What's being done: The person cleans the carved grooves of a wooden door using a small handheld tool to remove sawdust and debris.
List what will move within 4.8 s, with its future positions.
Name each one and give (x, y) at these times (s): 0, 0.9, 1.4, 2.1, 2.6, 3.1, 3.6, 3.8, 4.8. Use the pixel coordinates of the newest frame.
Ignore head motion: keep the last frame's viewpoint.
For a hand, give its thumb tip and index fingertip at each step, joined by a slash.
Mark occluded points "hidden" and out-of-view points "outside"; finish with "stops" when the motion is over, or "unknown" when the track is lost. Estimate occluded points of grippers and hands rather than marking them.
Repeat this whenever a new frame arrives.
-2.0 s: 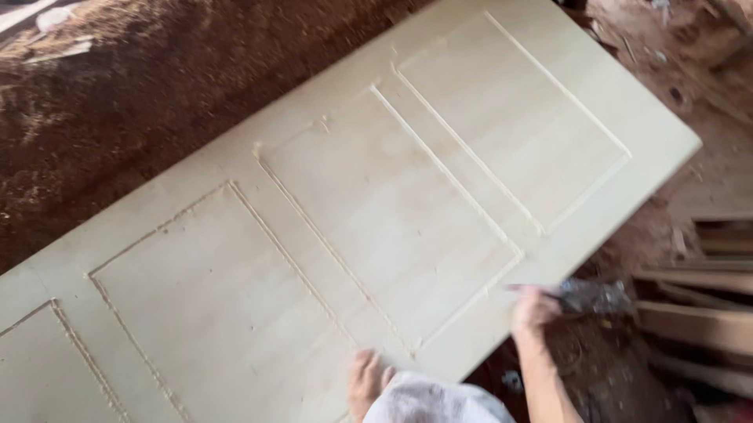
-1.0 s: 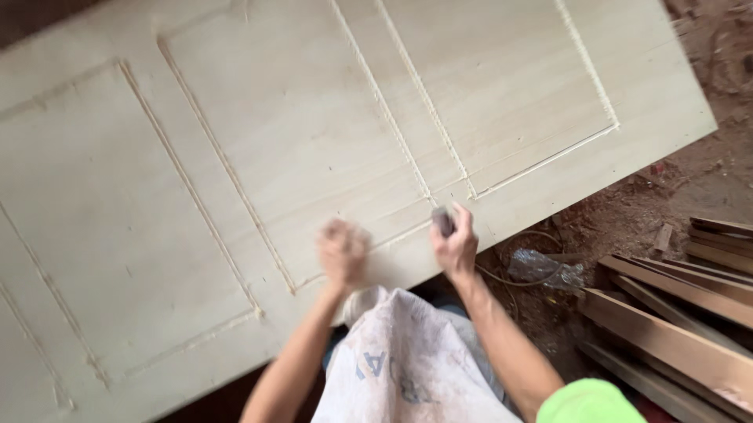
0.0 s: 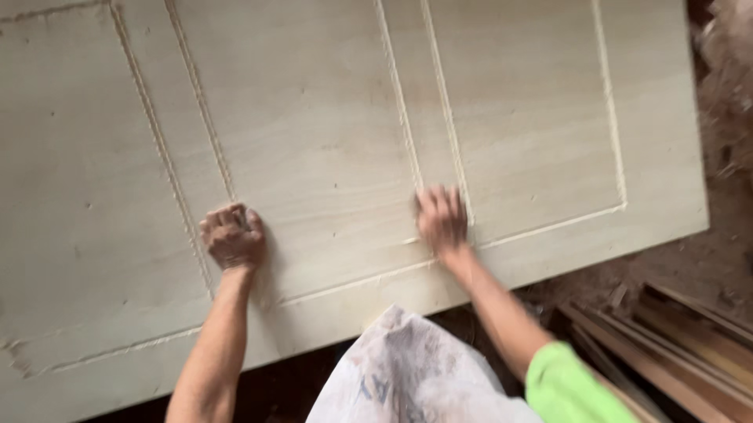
folded dark sandpaper piece: (418, 202) (414, 134) (405, 29) (400, 20) outside outside outside outside (423, 134)
spare dark sandpaper piece: (240, 219) (233, 189) (234, 187) (234, 181) (233, 181) (231, 180) (236, 187) (233, 187) (240, 185)
left hand: (248, 208)/(238, 206) (236, 179)/(233, 193) (238, 179)/(235, 191) (235, 170)/(232, 182) (238, 173)/(234, 189) (234, 171)/(233, 187) (237, 175)/(235, 188) (236, 174)/(234, 187) (243, 177)/(240, 190)
right hand: (423, 203)/(421, 200) (418, 132)/(414, 136) (409, 34)/(404, 33) (405, 17)/(399, 16) outside outside outside outside (420, 125)/(424, 130)

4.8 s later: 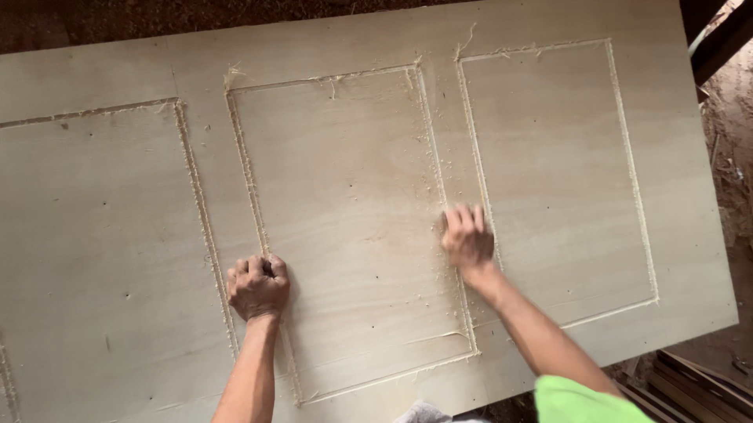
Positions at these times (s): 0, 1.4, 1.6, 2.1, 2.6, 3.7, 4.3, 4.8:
folded dark sandpaper piece: (446, 221) (450, 220) (476, 333) (469, 332) (474, 348) (460, 296) (440, 212) (427, 137)
right hand: (443, 213)/(446, 217) (449, 221)/(448, 219) (472, 326)/(472, 324) (478, 327)/(466, 326) (480, 343)/(468, 339) (459, 291)/(457, 284) (430, 221)/(439, 201) (420, 146)/(426, 130)

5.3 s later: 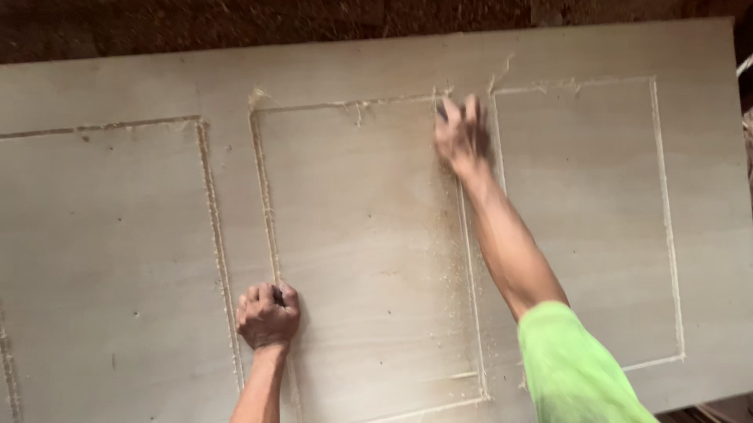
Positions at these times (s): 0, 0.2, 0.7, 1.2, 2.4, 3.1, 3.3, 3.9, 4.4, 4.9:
folded dark sandpaper piece: (442, 112) (445, 150) (447, 163) (443, 132) (453, 193) (467, 295) (489, 401) (496, 410) (488, 366) (478, 339)
right hand: (438, 115)/(443, 97) (441, 156)/(445, 141) (436, 164)/(446, 148) (436, 144)/(444, 119) (446, 206)/(452, 196) (465, 300)/(465, 284) (478, 399)/(488, 379) (495, 405)/(496, 395) (485, 363)/(493, 362) (474, 336)/(480, 329)

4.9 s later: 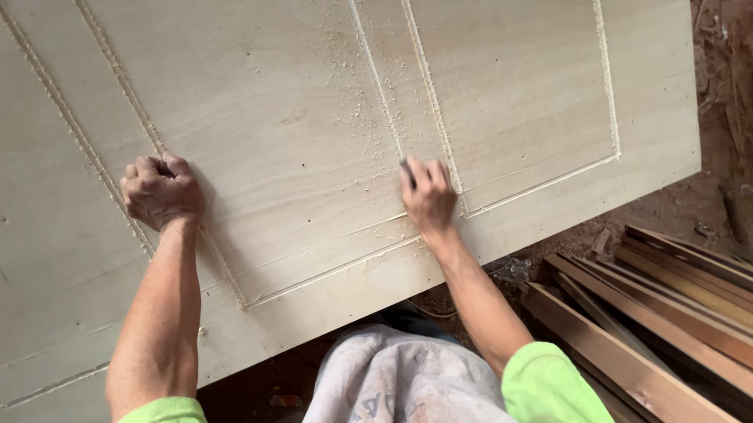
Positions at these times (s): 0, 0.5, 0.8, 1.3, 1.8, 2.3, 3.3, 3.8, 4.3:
folded dark sandpaper piece: (407, 170) (420, 223) (422, 220) (416, 151) (428, 221) (416, 192) (392, 130) (375, 47) outside
right hand: (402, 168)/(408, 161) (414, 223)/(425, 213) (418, 216)/(427, 213) (406, 151)/(418, 158) (420, 215)/(430, 216) (409, 187)/(419, 193) (380, 118)/(390, 123) (362, 41)/(373, 44) outside

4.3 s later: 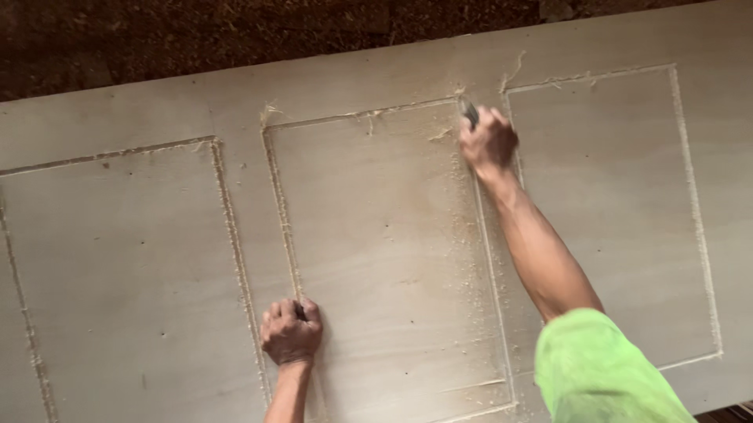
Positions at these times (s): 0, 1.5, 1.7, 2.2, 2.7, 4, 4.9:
folded dark sandpaper piece: (471, 114) (466, 102) (464, 129) (462, 91) (483, 184) (495, 257) (525, 381)
right hand: (468, 115)/(472, 124) (480, 102)/(474, 95) (464, 132)/(471, 137) (461, 98)/(468, 103) (479, 184)/(482, 184) (495, 252)/(496, 260) (520, 377)/(522, 374)

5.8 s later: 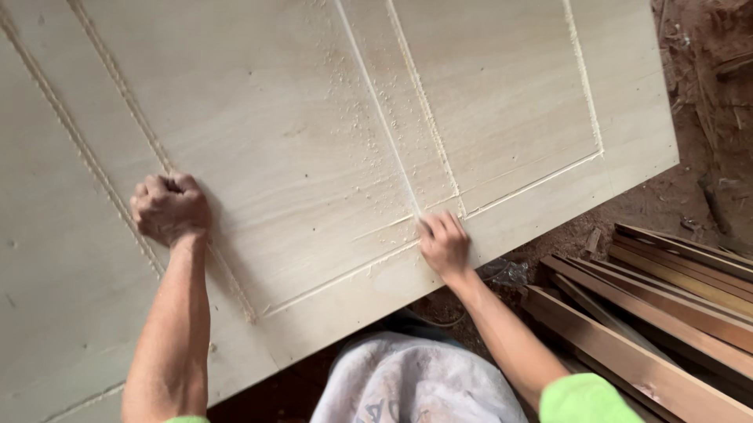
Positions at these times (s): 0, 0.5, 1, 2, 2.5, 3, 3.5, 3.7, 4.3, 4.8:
folded dark sandpaper piece: (425, 226) (416, 216) (347, 11) outside outside outside outside outside outside outside
left hand: (175, 179)/(175, 191) (170, 176)/(170, 188) (170, 174)/(168, 188) (167, 167)/(168, 181) (167, 169)/(164, 181) (170, 168)/(170, 182) (175, 170)/(177, 185) (173, 169)/(174, 185) (176, 168)/(176, 183) (172, 164)/(170, 176)
right hand: (417, 219)/(419, 217) (412, 212)/(412, 208) (349, 18)/(346, 9) outside outside outside outside outside outside outside

